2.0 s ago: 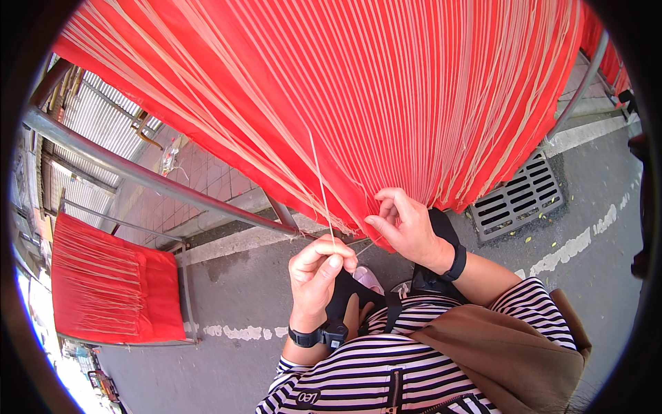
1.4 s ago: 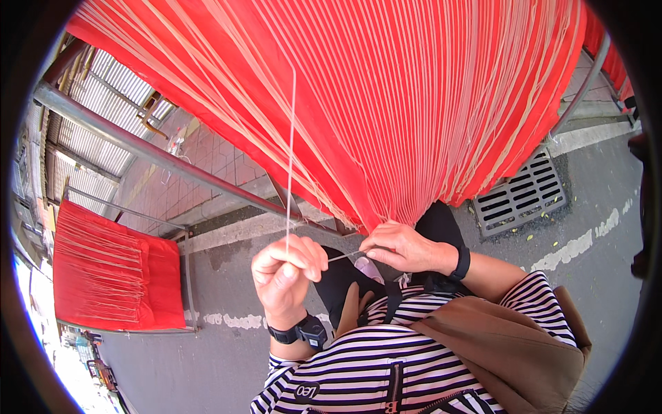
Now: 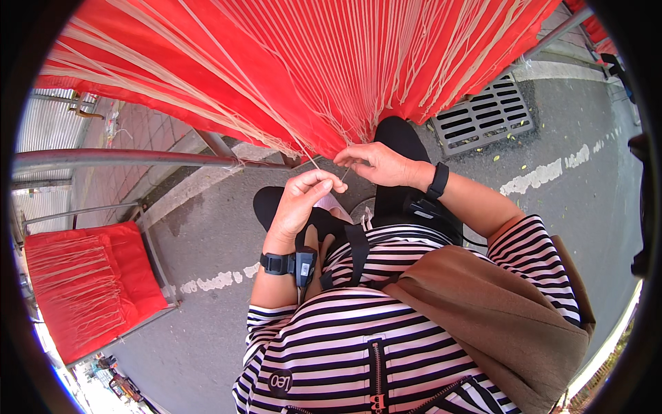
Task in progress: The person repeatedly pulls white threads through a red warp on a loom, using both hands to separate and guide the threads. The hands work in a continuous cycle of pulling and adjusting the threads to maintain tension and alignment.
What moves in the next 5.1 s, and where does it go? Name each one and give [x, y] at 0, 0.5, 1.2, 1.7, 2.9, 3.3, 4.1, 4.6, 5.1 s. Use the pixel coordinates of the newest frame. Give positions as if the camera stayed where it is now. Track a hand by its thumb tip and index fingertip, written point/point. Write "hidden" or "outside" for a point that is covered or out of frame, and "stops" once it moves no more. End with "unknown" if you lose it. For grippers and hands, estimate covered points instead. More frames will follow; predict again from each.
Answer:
long white thread: [261, 96] [240, 110] [113, 64] hidden [105, 56] [200, 34] [217, 61] hidden hidden
left hand: [331, 183]/[339, 185] [276, 267]/[287, 263] [277, 353]/[286, 351] [273, 316]/[283, 312] [281, 207]/[289, 199] [297, 175]/[307, 173] [297, 149]/[301, 146] [255, 113]/[241, 107] [254, 87]/[245, 89]
right hand: [356, 167]/[337, 161] [352, 158]/[343, 153] [163, 106]/[138, 132] unknown

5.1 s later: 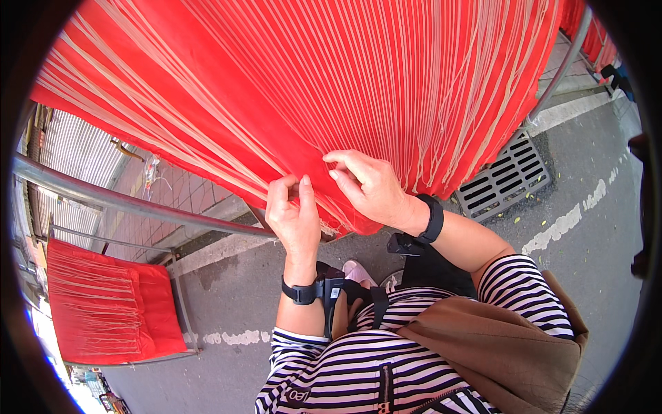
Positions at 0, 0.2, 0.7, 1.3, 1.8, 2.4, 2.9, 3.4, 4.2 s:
long white thread: hidden [278, 106] [278, 117] [292, 158] [268, 150] [269, 203] [267, 200] [243, 174] [133, 122]
left hand: [306, 179]/[299, 180] [307, 186]/[300, 187] [304, 192]/[298, 193] [304, 203]/[296, 196] [347, 268]/[353, 257] [310, 305]/[332, 298] [312, 285]/[330, 283] [314, 307]/[330, 303] [358, 331]/[371, 325]
right hand: [335, 174]/[330, 160] [319, 156]/[318, 142] [322, 169]/[322, 163] [324, 238]/[326, 233] [316, 270]/[315, 264] [346, 215]/[330, 214] [352, 219]/[338, 216] [357, 199]/[347, 200] [218, 356]/[173, 334]

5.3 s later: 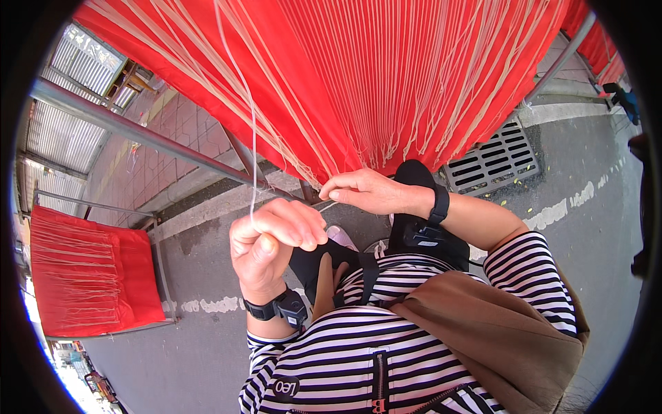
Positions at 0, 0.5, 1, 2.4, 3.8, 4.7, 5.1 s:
long white thread: [253, 124] [231, 131] [215, 140] [187, 143] [266, 83] [265, 101] hidden
left hand: [262, 245]/[297, 248] [235, 210]/[261, 210] [223, 240]/[252, 253] [262, 235]/[283, 237] [339, 134]/[321, 131] [304, 152]/[275, 131] [347, 156]/[331, 149]
right hand: [332, 195]/[323, 197] [354, 225]/[349, 227] [363, 198]/[355, 190] [391, 211]/[387, 211] [413, 214]/[410, 214] [412, 221]/[408, 221] [410, 224]/[408, 224]

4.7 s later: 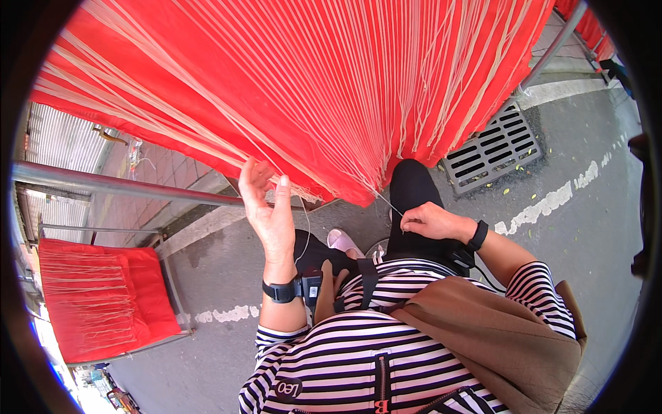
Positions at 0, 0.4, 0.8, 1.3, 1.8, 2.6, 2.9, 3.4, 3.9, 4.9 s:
long white thread: hidden hidden hidden hidden [288, 107] [292, 117] [302, 138] [275, 128] [235, 95] [191, 57]
left hand: [285, 176]/[253, 158] [330, 175]/[314, 168] [315, 154]/[312, 151] [310, 169]/[310, 164] [316, 172]/[318, 164] [315, 171]/[317, 166] [313, 172]/[315, 167] [287, 204]/[311, 178] [306, 277]/[328, 265] [358, 298]/[378, 274]
right hand: [407, 228]/[404, 228] [406, 231]/[404, 231] [407, 232]/[406, 232] [366, 196]/[366, 191] [332, 173]/[337, 163] [342, 195]/[345, 188] [343, 230]/[345, 224] [337, 260]/[334, 254] [345, 241]/[333, 233] [363, 225]/[354, 223]

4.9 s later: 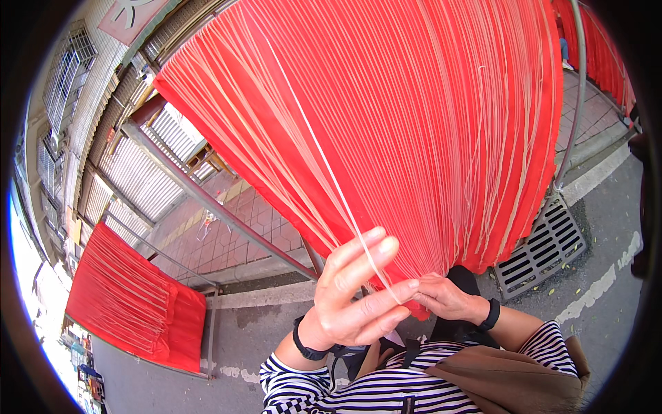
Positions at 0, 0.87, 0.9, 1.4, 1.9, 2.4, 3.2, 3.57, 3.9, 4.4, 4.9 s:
long white thread: [326, 164] [306, 113] [305, 110] [280, 93] [313, 134] [365, 221] [363, 227] [358, 234] [369, 235] [346, 224] [345, 199]
left hand: [401, 305]/[412, 278] [274, 63]/[278, 46] [272, 59]/[273, 41] [233, 36]/[229, 11] [281, 98]/[278, 66] [381, 271]/[390, 259] [409, 306]/[415, 302] [397, 303]/[403, 299] [386, 308]/[392, 303] [381, 307]/[385, 305] [389, 289]/[391, 285]
right hand: [412, 299]/[406, 298] [422, 314]/[417, 313] [421, 314]/[417, 313] [414, 310]/[410, 309] [414, 311]/[410, 309] [417, 318]/[416, 319] [419, 283]/[407, 276] [425, 267]/[413, 259] [429, 260]/[420, 253] [403, 250]/[402, 242] [386, 242]/[391, 237]

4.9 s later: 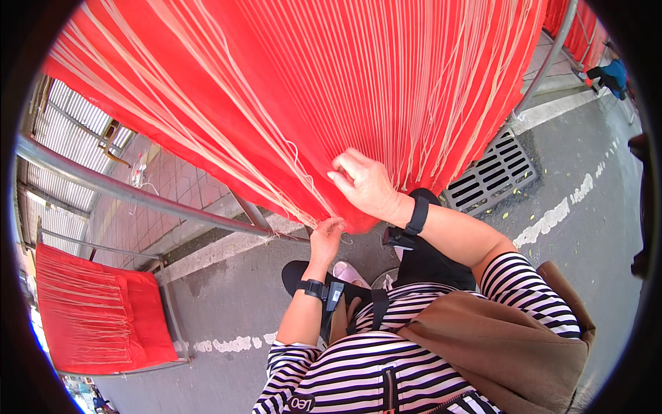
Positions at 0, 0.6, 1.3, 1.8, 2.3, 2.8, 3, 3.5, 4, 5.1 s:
long white thread: hidden hidden [317, 123] [321, 126] [325, 142] [322, 148] [315, 149] [304, 137] [280, 92] [234, 14]
left hand: [339, 227]/[340, 221] [336, 187]/[328, 181] [335, 190]/[339, 190] [334, 188]/[337, 191] [329, 184]/[331, 186] [322, 208]/[329, 199] [342, 218]/[351, 212] [383, 284]/[391, 269] [411, 310]/[429, 298] outside
right hand: [333, 175]/[339, 168] [343, 197]/[346, 191] [347, 192]/[352, 182] [350, 194]/[352, 188] [359, 226]/[362, 220] [352, 247]/[354, 241] [347, 254]/[348, 249] [366, 261]/[351, 241] [383, 286]/[359, 269] [389, 270]/[375, 270]

